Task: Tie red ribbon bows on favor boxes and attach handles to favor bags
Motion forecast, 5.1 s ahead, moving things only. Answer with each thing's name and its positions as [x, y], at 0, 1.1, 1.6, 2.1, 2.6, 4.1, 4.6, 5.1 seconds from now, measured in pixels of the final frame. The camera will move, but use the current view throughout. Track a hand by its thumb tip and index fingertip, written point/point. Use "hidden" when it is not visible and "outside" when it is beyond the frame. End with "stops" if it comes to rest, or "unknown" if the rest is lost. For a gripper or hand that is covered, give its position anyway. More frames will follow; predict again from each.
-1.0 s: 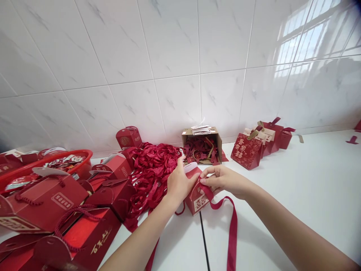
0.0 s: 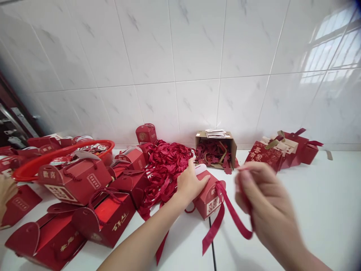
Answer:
red favor box with cream double-happiness label: [208, 196] [213, 211] [214, 210] [212, 208] [213, 212] [215, 233] stops
red satin ribbon: [227, 202] [222, 202] [193, 179] [216, 186] [225, 194] [213, 191] [215, 194] [219, 198]
left hand: [208, 176]/[196, 159] [196, 187]/[194, 178] [192, 182]/[191, 188] [189, 181]/[189, 184] [209, 186]/[198, 192] [180, 186]/[183, 186] [175, 151]/[176, 147] [200, 134]/[200, 133]
right hand: [246, 178]/[239, 175] [194, 181]/[199, 179] [194, 177]/[201, 174] [231, 185]/[235, 194] [222, 193]/[231, 196] [246, 197]/[240, 203] [260, 160]/[252, 158] [244, 137]/[237, 139]

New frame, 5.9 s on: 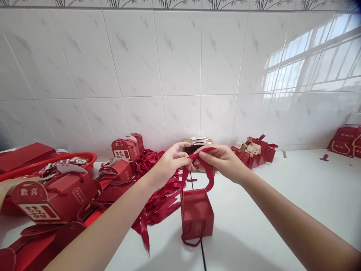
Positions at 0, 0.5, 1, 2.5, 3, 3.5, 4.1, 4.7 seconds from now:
red satin ribbon: [196, 157] [194, 163] [196, 198] [193, 198] [196, 200] [195, 201] stops
left hand: [194, 158]/[193, 146] [184, 159]/[182, 145] [144, 211]/[158, 202] [188, 199]/[177, 199] [191, 199]/[192, 208] [189, 202]/[197, 202] [192, 204]/[198, 209] [186, 203]/[186, 206]
right hand: [198, 154]/[193, 161] [213, 161]/[204, 157] [250, 203]/[251, 209] [206, 199]/[219, 200] [209, 190]/[210, 203] [197, 204]/[197, 209] [204, 209]/[204, 208] [211, 207]/[212, 208]

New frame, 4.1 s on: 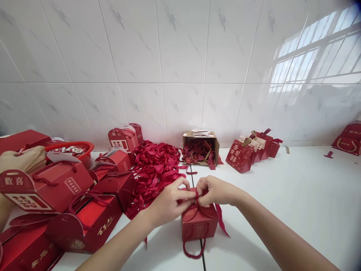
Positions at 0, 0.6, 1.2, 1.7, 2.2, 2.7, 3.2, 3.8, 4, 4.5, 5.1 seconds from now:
red favor box with cream double-happiness label: [199, 217] [200, 217] [202, 216] [207, 218] [245, 170] [241, 168] [256, 166] stops
red satin ribbon: [197, 196] [197, 200] [199, 201] [203, 200] [247, 160] [247, 160] [259, 157] stops
shiny red favor box with gold lettering: [87, 223] [87, 223] [87, 223] [87, 223] [87, 223] [87, 223] [87, 223] [103, 234] [139, 236] [183, 216] [181, 216]
red satin ribbon: hidden hidden hidden hidden hidden hidden [167, 202] [165, 210] [190, 201] [214, 196] [218, 179]
left hand: [191, 199]/[198, 204] [185, 198]/[186, 201] [183, 198]/[181, 202] [188, 198]/[184, 202] [177, 208]/[180, 192] [171, 216]/[177, 200] [169, 227]/[173, 203] [104, 231]/[90, 208] [132, 243]/[133, 213] [176, 223]/[170, 196] [157, 241]/[173, 233]
right hand: [204, 204]/[204, 203] [212, 202]/[213, 203] [220, 205]/[224, 209] [216, 238]/[204, 196] [248, 172]/[256, 163] [240, 174]/[231, 167] [222, 168]/[220, 158] [175, 208]/[178, 209] [209, 192]/[207, 194] [202, 189]/[203, 187] [216, 164]/[213, 161]

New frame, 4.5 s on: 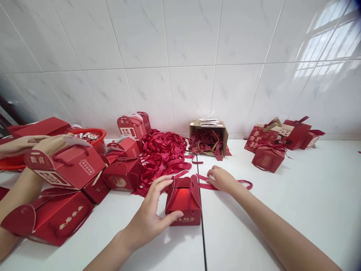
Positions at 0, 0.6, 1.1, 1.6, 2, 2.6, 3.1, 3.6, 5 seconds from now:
red satin ribbon: [217, 185] [222, 169] [217, 186] [216, 190] [213, 185] [214, 185] [209, 190] [206, 179] [175, 204]
left hand: [177, 207]/[172, 182] [159, 221]/[174, 217] [167, 224]/[168, 223] [175, 190]/[183, 184] [183, 187]/[190, 190] [188, 183]/[187, 189] [191, 162]/[186, 172] [175, 181]/[169, 164] [164, 186]/[165, 194]
right hand: [206, 177]/[207, 176] [221, 154]/[218, 151] [215, 179]/[205, 185] [206, 185]/[196, 190] [203, 188]/[193, 190] [202, 188]/[196, 194] [188, 176]/[183, 177] [262, 157]/[248, 162] [167, 188]/[173, 196]

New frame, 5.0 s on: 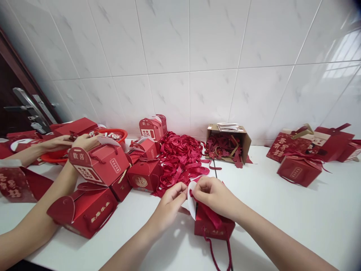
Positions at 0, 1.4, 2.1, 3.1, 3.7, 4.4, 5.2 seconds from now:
shiny red favor box with gold lettering: [213, 215] [214, 210] [208, 210] [209, 215] stops
red satin ribbon: [208, 211] [214, 199] [219, 197] [220, 197] [226, 194] [230, 184] [229, 144]
left hand: [190, 189]/[190, 198] [205, 194]/[189, 202] [190, 187]/[183, 191] [178, 192]/[180, 195] [176, 158]/[179, 158] [208, 139]/[208, 146] [235, 148]/[229, 165]
right hand: [193, 192]/[199, 201] [230, 199]/[240, 201] [252, 217]/[256, 223] [247, 197]/[247, 195] [261, 166]/[253, 163] [252, 129]/[240, 135] [231, 148]/[221, 147]

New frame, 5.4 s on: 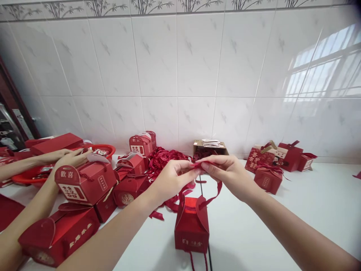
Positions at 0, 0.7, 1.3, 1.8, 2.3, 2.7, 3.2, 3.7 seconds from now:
shiny red favor box with gold lettering: [192, 225] [193, 223] [195, 222] [196, 220] [201, 223] [206, 223] [203, 226] [200, 224]
red satin ribbon: [199, 166] [198, 174] [196, 210] [197, 209] [199, 213] [205, 208] [204, 206] [200, 211]
left hand: [203, 170]/[202, 178] [167, 172]/[168, 180] [162, 207]/[155, 214] [186, 203]/[180, 204] [176, 227]/[176, 231] [197, 202]/[203, 206] [195, 209]/[206, 212] [185, 208]/[185, 213]
right hand: [204, 164]/[196, 165] [225, 169]/[219, 172] [233, 197]/[231, 192] [204, 206]/[206, 199] [219, 212]/[230, 222] [209, 203]/[212, 213] [204, 214]/[205, 217] [218, 215]/[222, 217]

